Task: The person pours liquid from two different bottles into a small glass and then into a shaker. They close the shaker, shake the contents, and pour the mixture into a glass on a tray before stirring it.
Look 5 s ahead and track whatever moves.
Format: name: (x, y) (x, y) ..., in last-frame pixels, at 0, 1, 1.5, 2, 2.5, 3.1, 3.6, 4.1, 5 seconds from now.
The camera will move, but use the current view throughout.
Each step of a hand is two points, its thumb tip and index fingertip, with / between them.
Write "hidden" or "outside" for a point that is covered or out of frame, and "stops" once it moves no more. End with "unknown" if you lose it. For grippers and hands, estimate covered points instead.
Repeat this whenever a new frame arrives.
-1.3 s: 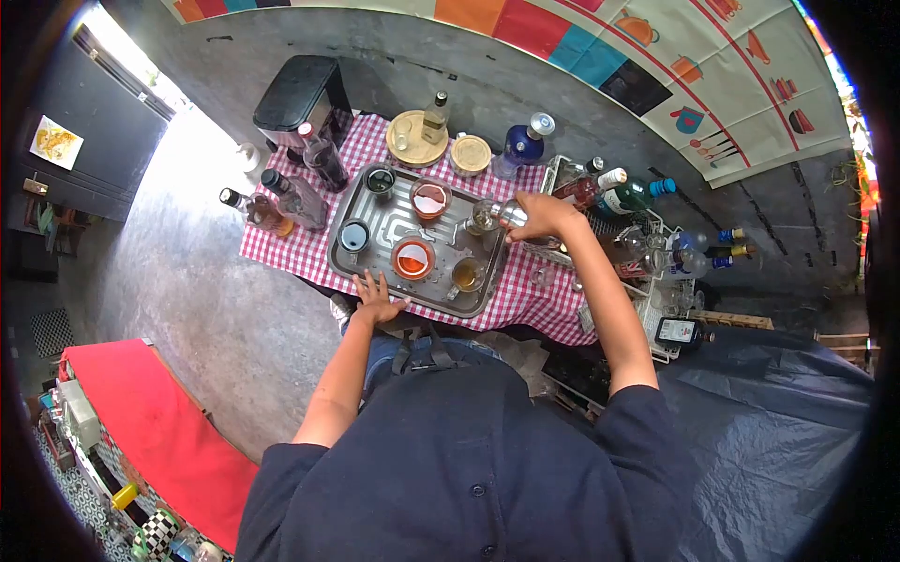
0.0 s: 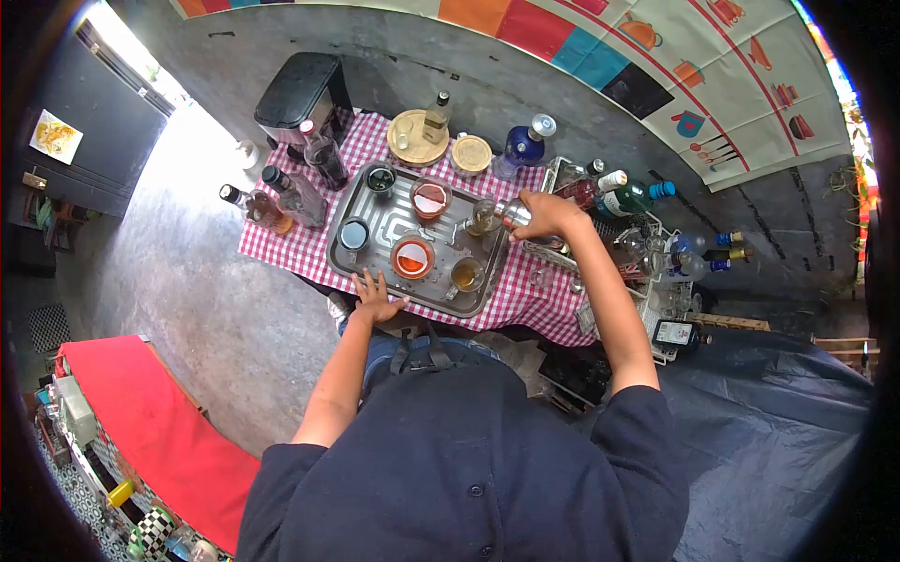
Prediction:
steel cocktail shaker: (520, 214) (519, 211) (516, 211) (511, 211) (509, 213) (512, 216) (505, 218) (498, 214) (504, 208)
right hand: (516, 239)/(526, 206) (513, 237)/(521, 200) (512, 235)/(519, 199) (505, 236)/(515, 204) (501, 237)/(516, 204) (511, 245)/(516, 201) (511, 238)/(514, 201) (497, 238)/(503, 204) (504, 234)/(505, 194)

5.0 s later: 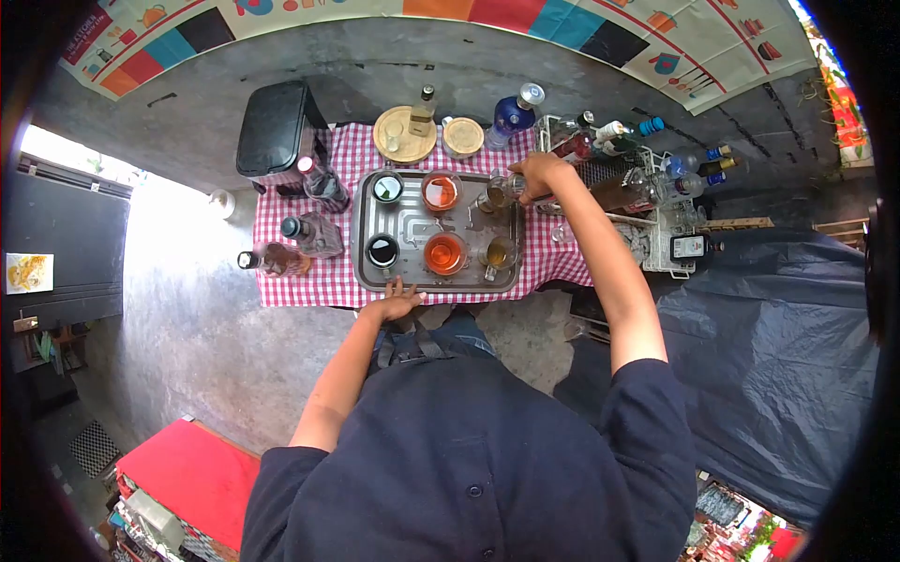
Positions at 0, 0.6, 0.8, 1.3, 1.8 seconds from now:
steel cocktail shaker: (517, 183) (523, 179) (530, 183) (557, 203) (540, 297)
left hand: (427, 296)/(413, 284) (426, 297)/(411, 284) (425, 302)/(409, 284) (437, 316)/(417, 308) (548, 334)/(528, 273)
right hand: (526, 207)/(513, 168) (526, 199)/(514, 162) (532, 203)/(524, 164) (554, 225)/(562, 185) (539, 325)/(542, 276)

